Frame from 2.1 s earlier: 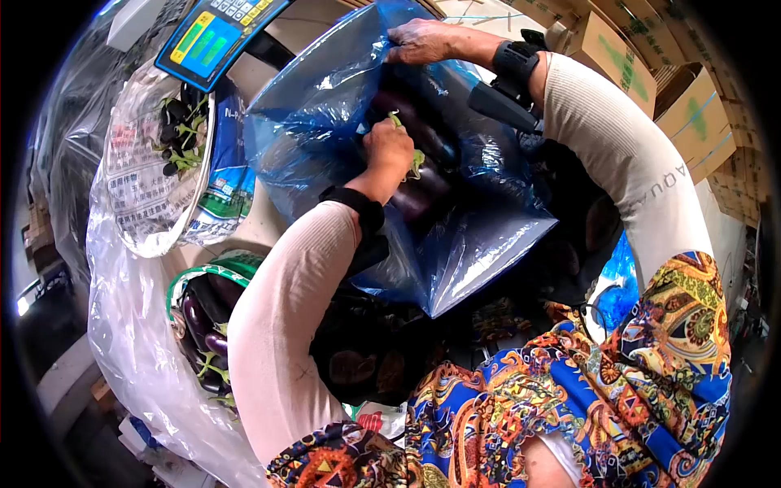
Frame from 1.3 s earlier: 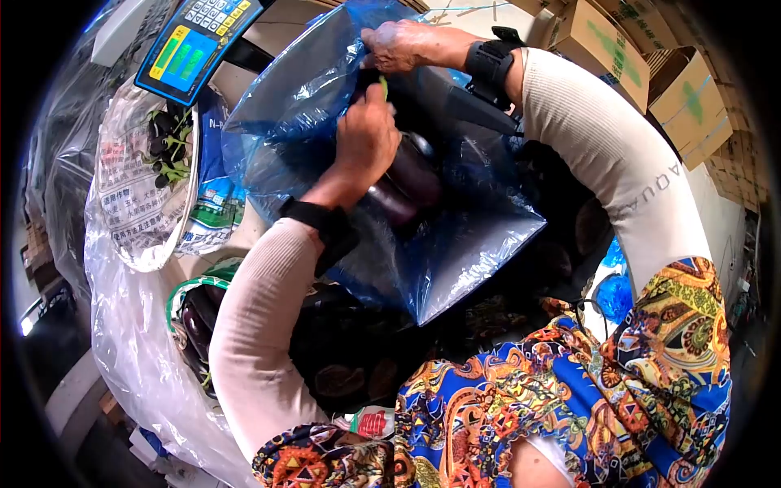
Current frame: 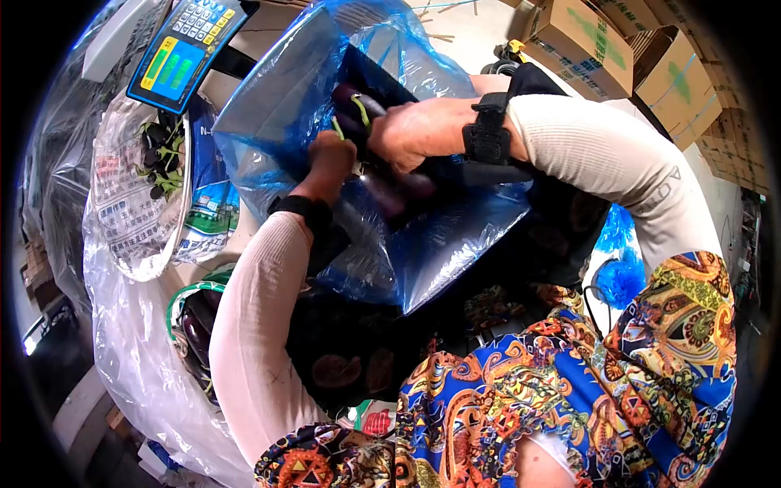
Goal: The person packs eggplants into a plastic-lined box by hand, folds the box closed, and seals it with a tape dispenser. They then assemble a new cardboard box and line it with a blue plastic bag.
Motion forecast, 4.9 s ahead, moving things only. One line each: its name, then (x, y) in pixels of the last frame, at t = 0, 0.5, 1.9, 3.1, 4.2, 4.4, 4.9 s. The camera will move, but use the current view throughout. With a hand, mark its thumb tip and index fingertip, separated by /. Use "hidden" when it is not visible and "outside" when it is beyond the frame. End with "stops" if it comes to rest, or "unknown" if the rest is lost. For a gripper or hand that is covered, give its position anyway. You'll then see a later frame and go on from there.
purple eggplant with green stem: (354, 165) (372, 177) (371, 180) stops
left hand: (356, 148)/(347, 150) (349, 140)/(341, 137) (346, 139)/(338, 127) (230, 207)/(238, 192) (249, 352)/(239, 347) (262, 395)/(250, 395) (246, 392)/(240, 389)
right hand: (399, 157)/(391, 150) (394, 187)/(411, 166) (383, 130)/(384, 128) (356, 144)/(356, 132) (333, 167)/(315, 155) (339, 179)/(319, 166) (349, 187)/(330, 174)

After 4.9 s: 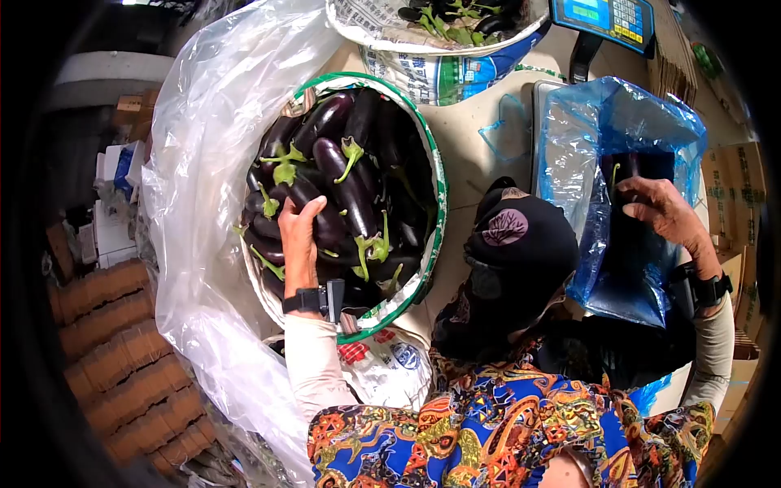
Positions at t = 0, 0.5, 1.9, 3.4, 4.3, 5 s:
purple eggplant with long stem: (317, 213) (662, 165) (627, 170) (651, 169) (674, 212) (612, 234)
left hand: (320, 199)/(312, 191) (563, 168)/(589, 109) (613, 181)/(620, 160) (643, 168)/(648, 136) (676, 198)/(660, 160) (635, 230)/(619, 206)
right hand: (628, 210)/(622, 191) (670, 182)/(655, 178) (620, 246)/(608, 250) (625, 179)/(626, 172) (665, 242)/(671, 215) (655, 214)/(663, 202)

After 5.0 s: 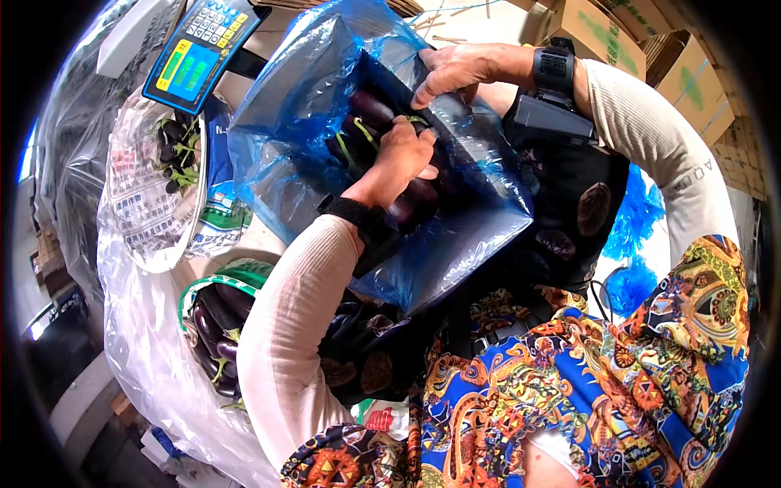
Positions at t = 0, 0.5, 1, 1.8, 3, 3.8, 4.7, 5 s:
blue plastic liner bag: (381, 159) (361, 167) stops
long slender purple eggplant: hidden hidden (258, 356) (255, 341) (305, 134) (358, 163) (371, 166) (379, 159)
left hand: (436, 130)/(408, 127) (248, 152)/(260, 132) (274, 378)/(271, 373) (244, 325)/(215, 329) (149, 134)/(198, 116) (317, 206)/(315, 189) (329, 205)/(333, 186) (311, 229)/(306, 219)
right hand: (417, 108)/(425, 73) (414, 79)/(429, 62) (350, 176)/(352, 147) (382, 169)/(380, 152) (289, 208)/(287, 150) (367, 201)/(378, 153) (404, 217)/(393, 153) (410, 210)/(392, 150)

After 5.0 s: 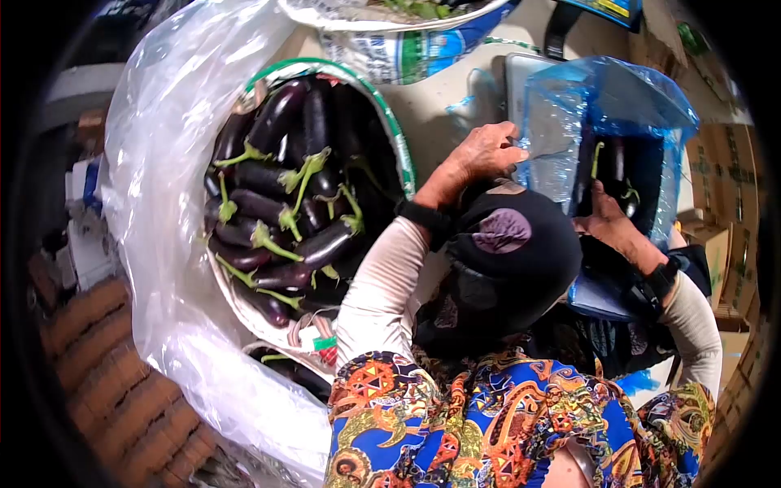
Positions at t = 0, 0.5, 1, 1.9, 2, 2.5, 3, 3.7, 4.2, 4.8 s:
plump dark purple eggplant: (262, 303) (262, 303) (262, 303) (256, 296) (256, 295) (266, 306) (515, 218) (601, 160) (602, 162) (613, 162)
left hand: (520, 156)/(511, 143) (351, 221)/(351, 212) (342, 266)/(337, 253) (288, 298)/(253, 291) (280, 294)/(245, 294) (250, 304)/(259, 299) (471, 332)/(468, 226) (517, 124)/(507, 117) (526, 151)/(517, 145) (508, 92)/(503, 92)
right hand: (571, 225)/(590, 181) (582, 202)/(591, 197) (601, 190)/(600, 174) (603, 194)/(601, 172) (603, 194)/(600, 171) (607, 192)/(603, 164) (649, 245)/(690, 199) (596, 160)/(607, 168) (598, 216)/(620, 173) (685, 178)/(679, 165)

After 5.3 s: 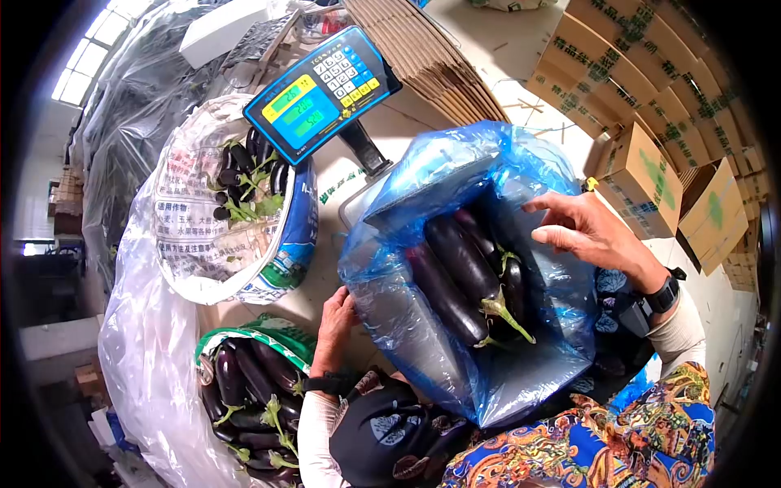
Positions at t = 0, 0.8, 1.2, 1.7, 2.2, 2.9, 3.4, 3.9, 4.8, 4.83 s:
blue plastic liner bag: (470, 271) (470, 271) (470, 271) (470, 271) (470, 271) (470, 271) (470, 271) (469, 280) (487, 303) (492, 305)
left hand: (357, 290)/(365, 284) (492, 332)/(505, 294) (496, 329)/(499, 318) (506, 320)/(514, 308) (507, 318)/(508, 309) (499, 311)/(511, 286) (451, 334)/(457, 312) (348, 256)/(349, 238) (414, 366)/(421, 340) (413, 356)/(417, 326)
right hand: (538, 236)/(532, 215) (530, 245)/(527, 221) (532, 240)/(530, 216) (525, 262)/(525, 239) (536, 288)/(534, 274) (536, 308)/(542, 300) (549, 206)/(544, 182) (513, 173)/(515, 135) (560, 286)/(560, 272) (561, 268)/(563, 245)

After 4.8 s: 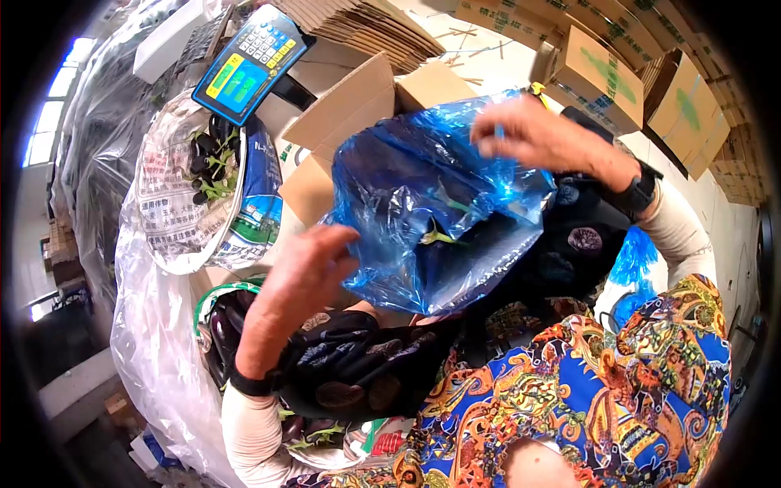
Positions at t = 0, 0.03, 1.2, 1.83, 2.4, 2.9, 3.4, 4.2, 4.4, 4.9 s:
blue plastic liner bag: (433, 205) (437, 206) (422, 206) (430, 211) (407, 186) (407, 186) (409, 188) (392, 176) (396, 174) (390, 164)
left hand: (348, 268)/(351, 240) (344, 257)/(342, 225) (381, 231)/(373, 199) (416, 313)/(422, 284) (387, 191)/(391, 195) (408, 197)/(412, 171) (382, 231)/(384, 218) (484, 236)/(492, 219) (451, 236)/(466, 228) (439, 170)/(437, 168)
right hand: (488, 160)/(485, 147) (484, 141)/(481, 119) (496, 207)/(469, 182) (525, 201)/(534, 205) (463, 226)/(426, 165) (434, 222)/(446, 209) (467, 175)/(444, 175) (416, 220)/(408, 216) (411, 225)/(398, 224) (431, 227)/(417, 221)

